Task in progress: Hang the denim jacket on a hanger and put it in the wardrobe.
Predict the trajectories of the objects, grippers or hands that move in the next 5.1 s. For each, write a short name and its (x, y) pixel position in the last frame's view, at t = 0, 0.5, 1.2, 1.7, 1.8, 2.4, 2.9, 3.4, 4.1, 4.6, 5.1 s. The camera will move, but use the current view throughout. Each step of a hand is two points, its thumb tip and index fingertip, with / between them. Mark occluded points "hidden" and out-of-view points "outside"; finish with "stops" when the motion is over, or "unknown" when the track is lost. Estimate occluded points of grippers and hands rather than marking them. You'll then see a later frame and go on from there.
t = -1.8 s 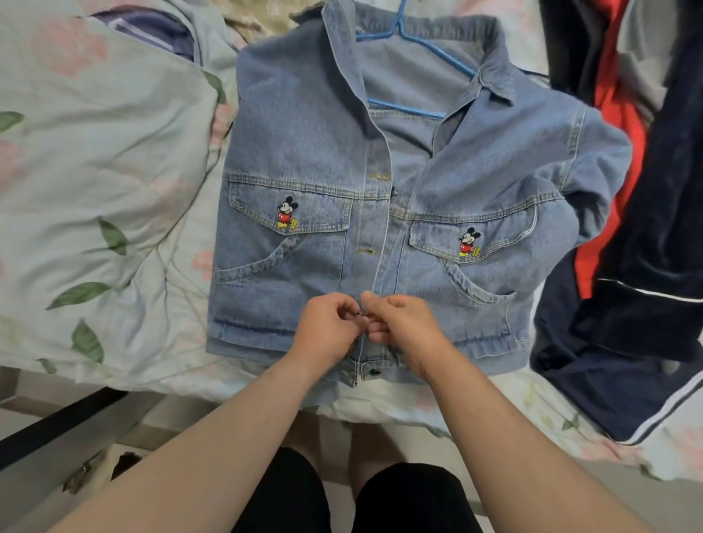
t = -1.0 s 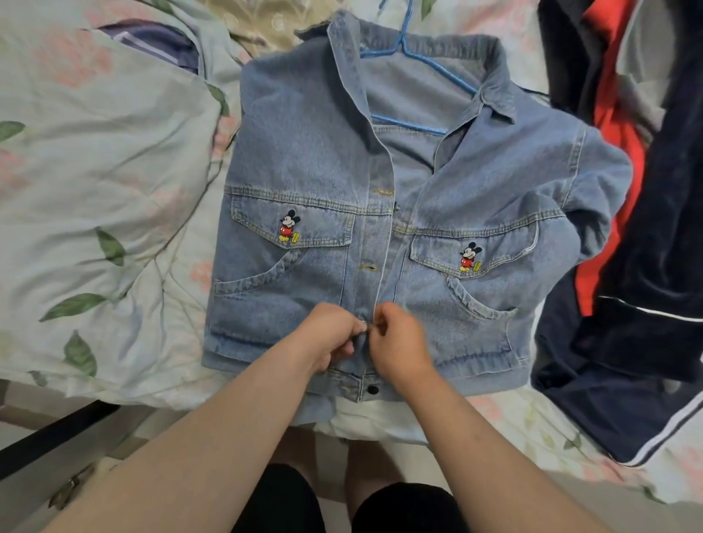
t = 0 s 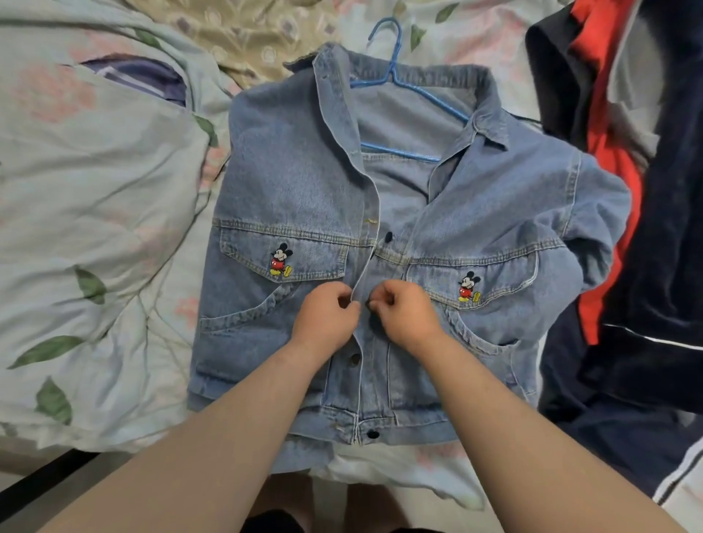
blue denim jacket with Mickey patches: (380, 255) (385, 254) (391, 257) (392, 263) (391, 264) (392, 259) (390, 257) (386, 253) (387, 252) (386, 251) (388, 259)
left hand: (355, 300)/(347, 311) (360, 303)/(365, 308) (365, 301)/(365, 300) (361, 305)/(359, 308) (360, 304)/(360, 308) (389, 217)/(373, 214) (375, 223)/(372, 229) (372, 233)/(366, 240) (370, 240)/(375, 240) (385, 238)/(383, 237) (381, 242)/(379, 246)
right hand: (376, 303)/(373, 305) (372, 303)/(374, 300) (372, 297)/(385, 299) (371, 306)/(384, 304) (370, 304)/(381, 306) (401, 227)/(401, 228) (387, 239)/(384, 237) (384, 231)/(385, 229) (382, 240)/(382, 235) (383, 234)/(386, 226) (391, 234)/(397, 243)

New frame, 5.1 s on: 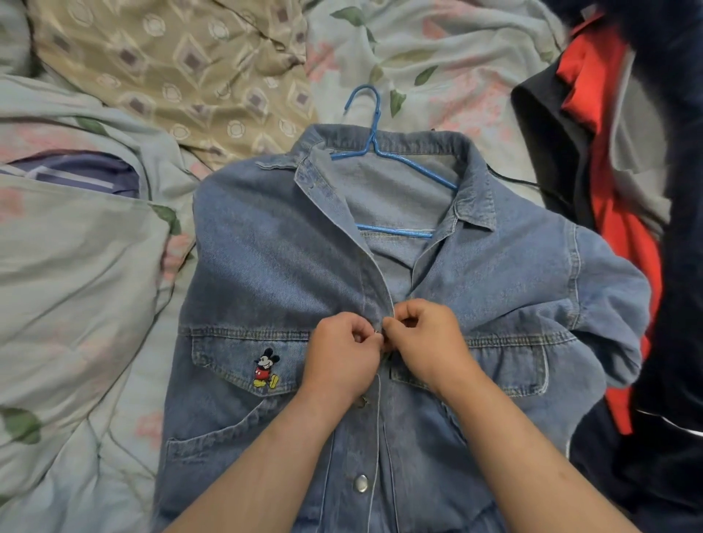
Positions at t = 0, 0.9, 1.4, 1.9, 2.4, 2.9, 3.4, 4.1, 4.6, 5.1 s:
blue denim jacket with Mickey patches: (384, 357) (391, 344) (390, 340) (390, 339) stops
left hand: (375, 335)/(372, 344) (335, 192)/(353, 171) (363, 270)/(360, 245) (381, 274)/(380, 275) (372, 227)/(376, 224) (370, 241)/(377, 233) (360, 250)/(370, 242) (375, 244)/(374, 235) (371, 242)/(367, 239) (368, 243)/(362, 235)
right hand: (385, 324)/(393, 337) (458, 189)/(451, 189) (412, 195)/(405, 198) (406, 247)/(398, 237) (393, 234)/(398, 232) (380, 239)/(384, 234) (378, 241)/(380, 238) (368, 210)/(381, 232) (380, 228)/(385, 235) (383, 242)/(374, 238)

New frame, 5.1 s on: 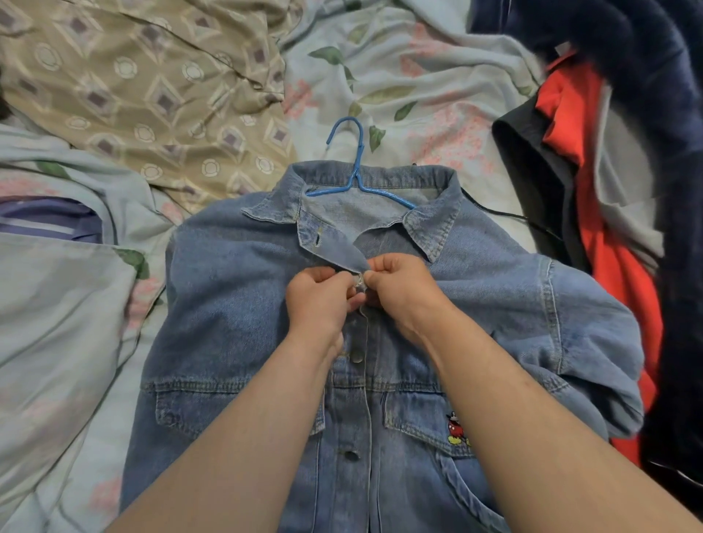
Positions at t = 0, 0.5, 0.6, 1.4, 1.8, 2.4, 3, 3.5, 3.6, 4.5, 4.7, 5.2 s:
blue denim jacket with Mickey patches: (369, 387) (366, 387) (367, 386) (366, 385) (366, 376) (367, 366) (368, 364) (366, 363) (366, 363) (370, 366) stops
left hand: (350, 282)/(343, 274) (354, 294)/(350, 282) (359, 294)/(352, 284) (349, 289)/(349, 289) (331, 205)/(330, 212) (341, 220)/(345, 218) (357, 219)/(365, 208) (356, 224)/(355, 240) (356, 224)/(363, 236) (376, 247)/(374, 250) (375, 248)/(376, 256) (369, 250)/(373, 257)
right hand: (366, 280)/(356, 277) (370, 279)/(354, 278) (365, 277)/(355, 274) (358, 276)/(363, 280) (385, 223)/(379, 217) (392, 224)/(396, 219) (379, 216)/(387, 212) (381, 235)/(371, 229) (380, 233)/(371, 227) (370, 234)/(374, 235) (369, 237)/(372, 241) (382, 241)/(381, 244)

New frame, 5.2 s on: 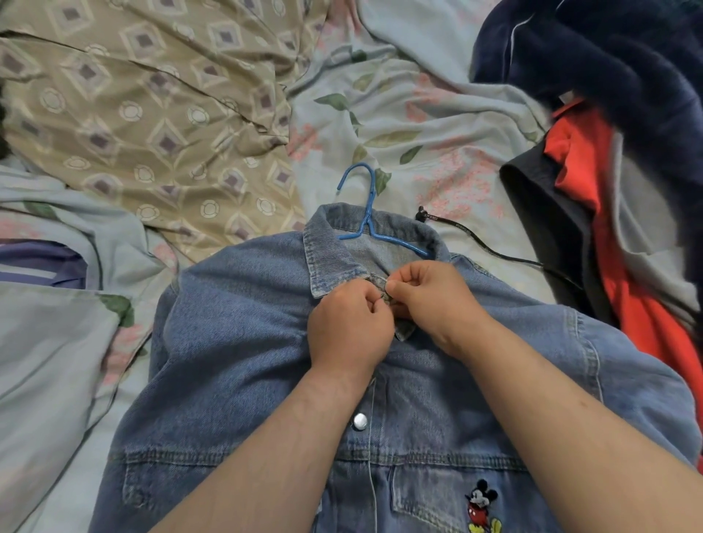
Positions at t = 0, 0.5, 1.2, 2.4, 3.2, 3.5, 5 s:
blue denim jacket with Mickey patches: (375, 434) (372, 436) (371, 436) (370, 426) outside hidden hidden
blue clothes hanger: (367, 227) (367, 227) (367, 227) (367, 227) (426, 74) hidden hidden
left hand: (374, 297)/(378, 306) (372, 300)/(368, 307) (371, 305)/(371, 307) (360, 265)/(346, 292) (270, 163)/(251, 155) unknown
right hand: (388, 288)/(387, 291) (386, 291)/(388, 284) (392, 301)/(395, 284) (404, 278)/(402, 276) (692, 127)/outside unknown

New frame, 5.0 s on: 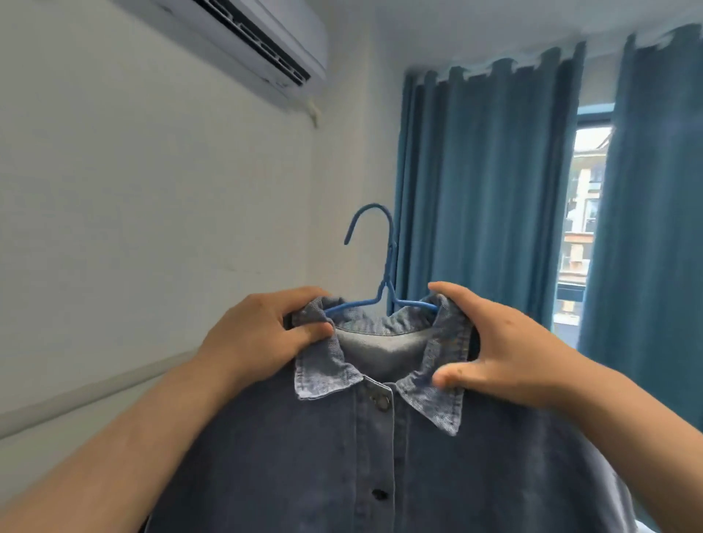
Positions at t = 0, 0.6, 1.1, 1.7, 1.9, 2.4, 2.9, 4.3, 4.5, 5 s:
blue denim jacket with Mickey patches: (384, 467) outside hidden hidden hidden hidden hidden hidden hidden hidden
blue clothes hanger: (387, 290) (294, 373) hidden hidden hidden hidden hidden hidden hidden hidden
left hand: (332, 326)/(342, 292) (112, 501)/(154, 424) unknown
right hand: (429, 376)/(423, 284) (357, 414)/(365, 399) outside outside unknown

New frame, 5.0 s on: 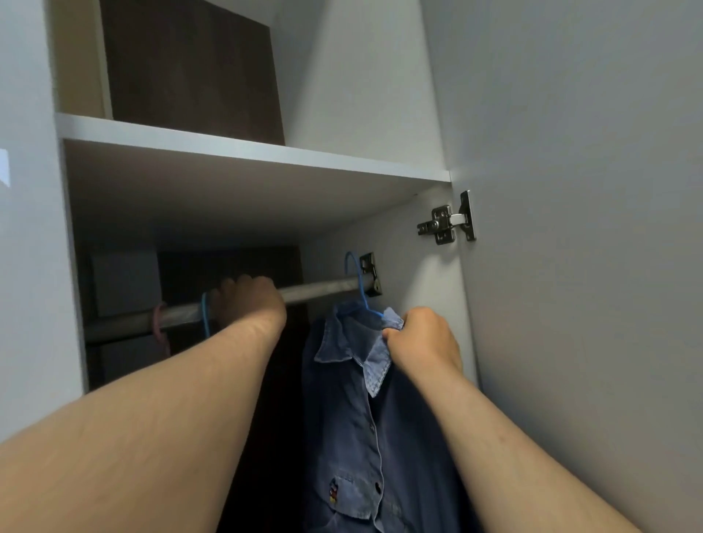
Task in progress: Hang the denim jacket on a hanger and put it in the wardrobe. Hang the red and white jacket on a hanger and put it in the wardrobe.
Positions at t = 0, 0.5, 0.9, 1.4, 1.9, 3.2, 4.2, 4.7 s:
blue denim jacket with Mickey patches: (379, 440) (375, 455) outside outside outside hidden hidden hidden
blue clothes hanger: (365, 304) (369, 320) (366, 324) (366, 324) (366, 324) hidden hidden hidden
left hand: (261, 301)/(259, 296) (260, 302)/(254, 295) (287, 315)/(266, 289) (318, 485)/(295, 402) unknown
right hand: (394, 327)/(405, 337) (393, 349)/(407, 355) (394, 379)/(397, 355) (357, 502)/(372, 409) outside unknown

